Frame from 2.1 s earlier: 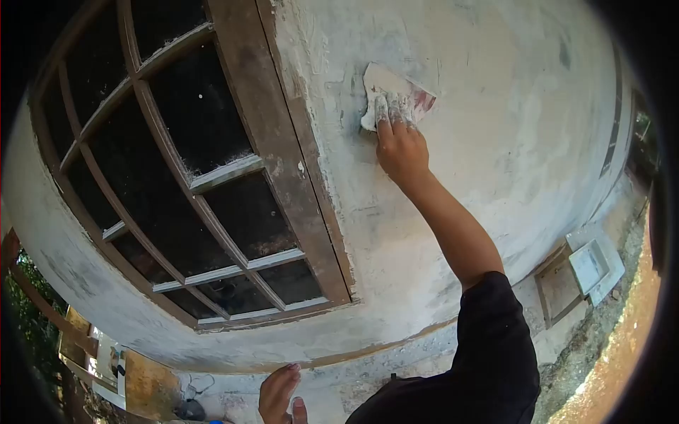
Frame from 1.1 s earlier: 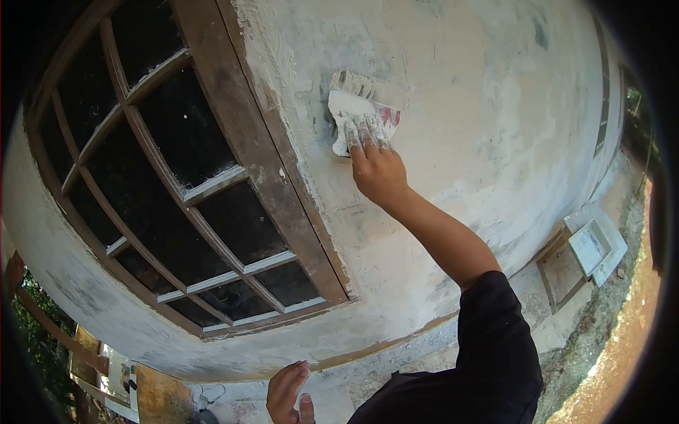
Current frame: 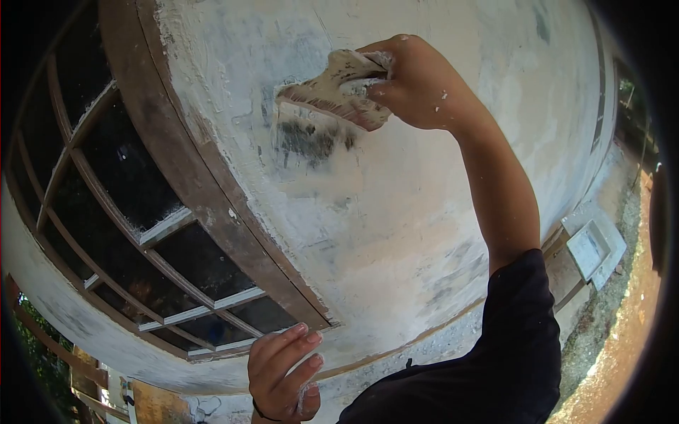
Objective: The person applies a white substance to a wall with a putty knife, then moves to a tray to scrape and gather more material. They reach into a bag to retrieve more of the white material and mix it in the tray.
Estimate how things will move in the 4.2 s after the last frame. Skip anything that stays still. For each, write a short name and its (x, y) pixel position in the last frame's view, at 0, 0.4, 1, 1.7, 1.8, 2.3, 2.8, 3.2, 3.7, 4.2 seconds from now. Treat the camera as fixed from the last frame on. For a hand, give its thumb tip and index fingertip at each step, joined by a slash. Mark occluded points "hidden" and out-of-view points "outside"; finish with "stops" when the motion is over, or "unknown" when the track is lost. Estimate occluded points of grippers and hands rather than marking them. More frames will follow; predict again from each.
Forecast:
red plaster-coated putty knife: (334, 93) (319, 179) (313, 79) (330, 73) (325, 57) (323, 224) (324, 94) (323, 231) (312, 86) (330, 226)
left hand: (320, 387)/(313, 356) (300, 378)/(310, 356) (283, 371)/(299, 354) (220, 212)/(247, 142) (195, 213)/(218, 137) (209, 210)/(210, 136) (170, 212)/(177, 127) (206, 207)/(192, 123) (148, 234)/(120, 145) (191, 247)/(186, 203)
right hand: (379, 91)/(357, 77) (333, 217)/(324, 203) (343, 106)/(338, 96) (361, 77)/(346, 60) (357, 70)/(348, 44) (351, 244)/(341, 233) (334, 132)/(326, 111) (353, 252)/(339, 240) (330, 122)/(319, 108) (354, 231)/(347, 225)

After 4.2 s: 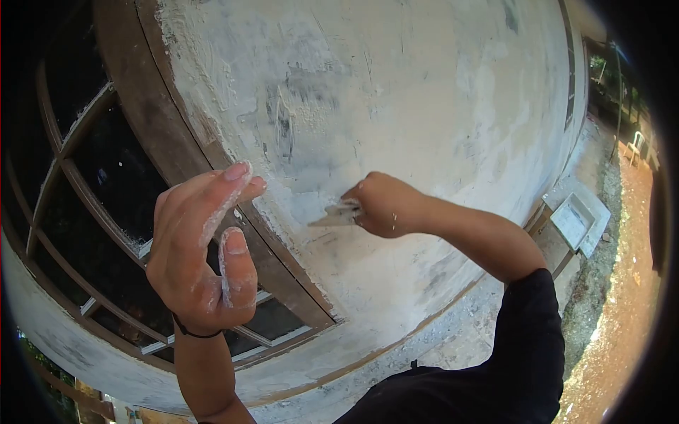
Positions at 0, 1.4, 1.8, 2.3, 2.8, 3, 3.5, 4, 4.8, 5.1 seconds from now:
red plaster-coated putty knife: (337, 215) (318, 126) (326, 264) (318, 98) (317, 237) (323, 187) (324, 104) (327, 77) (330, 143) (329, 139)
left hand: (233, 229)/(234, 178) (187, 226)/(185, 170) (191, 239)/(185, 183) (198, 241)/(194, 178) (213, 248)/(205, 187) (204, 258)/(196, 200) (202, 273)/(192, 209) (260, 273)/(254, 200) outside/(209, 402) (264, 408)/(242, 361)
right hand: (361, 216)/(353, 213) (332, 173)/(323, 158) (355, 279)/(343, 268) (331, 145)/(326, 139) (350, 256)/(340, 247) (357, 183)/(334, 176) (359, 78)/(330, 63) (351, 122)/(346, 118) (349, 176)/(333, 160) (342, 188)/(336, 175)

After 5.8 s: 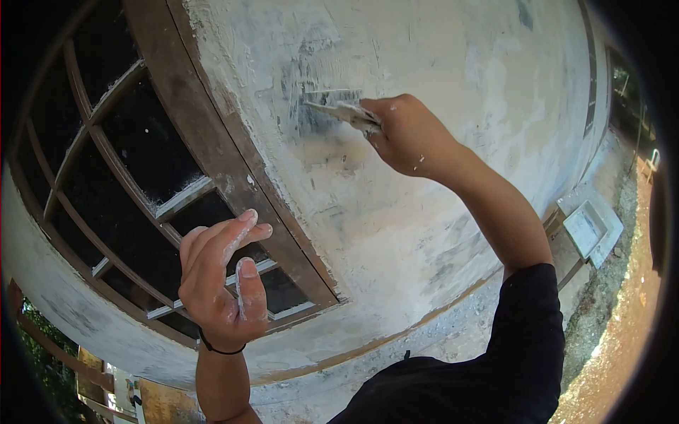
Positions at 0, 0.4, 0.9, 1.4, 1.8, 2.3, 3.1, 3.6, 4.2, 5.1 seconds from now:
red plaster-coated putty knife: (346, 113) (333, 156) (347, 88) (339, 147) (337, 131) (330, 103) (333, 322) (301, 385) outside (111, 351)
left hand: (251, 262)/(243, 211) (272, 256)/(266, 208) (266, 241)/(270, 191) (273, 246)/(277, 184) (297, 189)/(313, 129) (276, 156)/(282, 125) (235, 379)/(234, 350) outside outside (117, 394)/(114, 387)
right hand: (378, 133)/(364, 124) (344, 197)/(333, 181) (377, 76)/(350, 65) (351, 186)/(342, 171) (366, 127)/(346, 120) (341, 148)/(332, 124) (343, 320)/(335, 315) (311, 379)/(303, 373) (185, 422)/(184, 418) (115, 357)/(112, 353)

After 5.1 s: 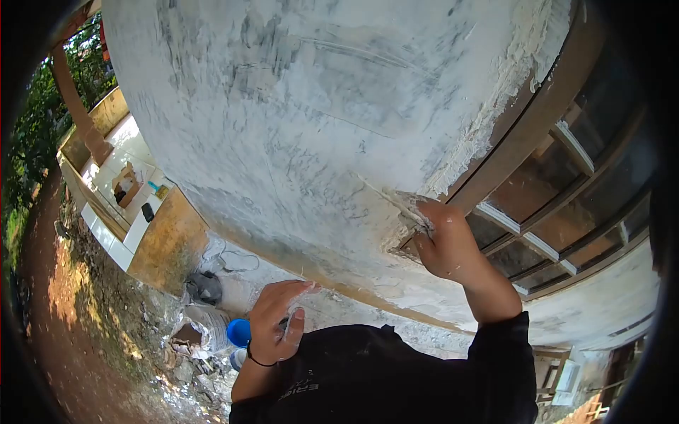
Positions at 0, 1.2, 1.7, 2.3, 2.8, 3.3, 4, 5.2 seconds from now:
red plaster-coated putty knife: (398, 206) (330, 274) (352, 268) (366, 282) (388, 275) (394, 266) (372, 247) (376, 266)
left hand: (301, 309)/(307, 285) (241, 280)/(256, 269) (277, 278)/(290, 271) (322, 251)/(331, 248) (392, 263)/(396, 262) (388, 267)/(394, 269) (360, 264)/(372, 269) (348, 252)/(358, 258)
right hand: (416, 232)/(405, 215) (345, 275)/(340, 271) (359, 271)/(357, 271) (374, 287)/(369, 287) (391, 277)/(386, 278) (392, 263)/(387, 266) (360, 247)/(361, 251) (368, 269)/(369, 271)

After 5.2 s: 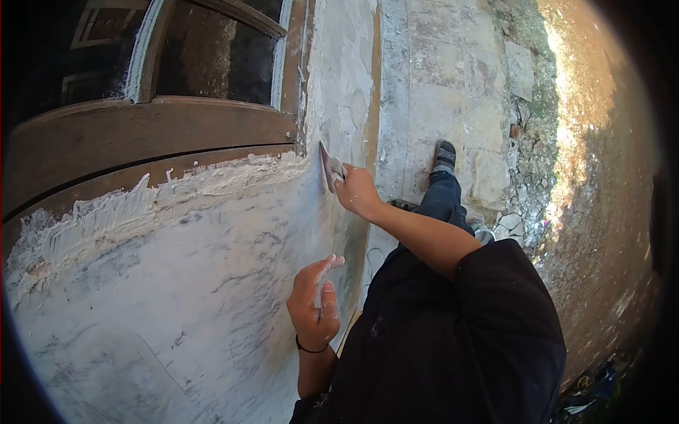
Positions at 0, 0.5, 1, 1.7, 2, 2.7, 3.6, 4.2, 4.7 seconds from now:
red plaster-coated putty knife: (331, 169) (315, 207) (416, 59) hidden hidden hidden hidden hidden hidden
left hand: (325, 282)/(328, 257) (355, 265)/(356, 234) (445, 92)/(439, 68) unknown
right hand: (339, 181)/(341, 175) (325, 226)/(328, 215) (434, 54)/(423, 57) unknown

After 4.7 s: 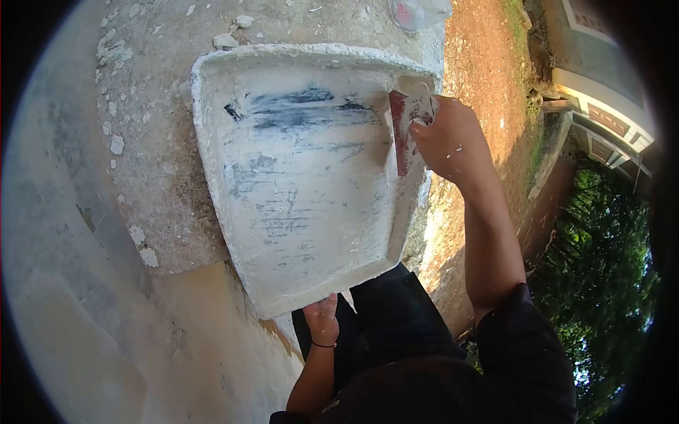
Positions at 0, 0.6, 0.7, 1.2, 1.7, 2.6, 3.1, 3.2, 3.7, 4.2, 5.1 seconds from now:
red plaster-coated putty knife: (411, 125) (393, 127) (397, 118) (338, 122) (468, 155) (238, 357) (265, 390) (262, 389) (283, 375) (257, 344) (220, 244)
white plaster-coated rectangular tray: (311, 175) (309, 174) (308, 174) (312, 180) (349, 218) (284, 307) (305, 306) (298, 301) (309, 307) (291, 308) (231, 207)
left hand: (334, 297)/(312, 275) (336, 298)/(319, 276) (336, 298)/(318, 276) (338, 296)/(315, 276) (364, 315)/(331, 293) (339, 323)/(328, 314) (364, 321)/(354, 313) (363, 321)/(350, 311) (368, 328)/(361, 318) (334, 334)/(325, 323) (265, 225)/(263, 221)
right hand: (417, 127)/(422, 114) (402, 134)/(407, 120) (405, 133)/(410, 116) (366, 149)/(359, 143) (491, 180)/(485, 147) (230, 365)/(226, 361) (257, 402)/(254, 395) (254, 401)/(253, 393) (275, 388)/(273, 380) (248, 355)/(244, 347) (215, 245)/(213, 240)

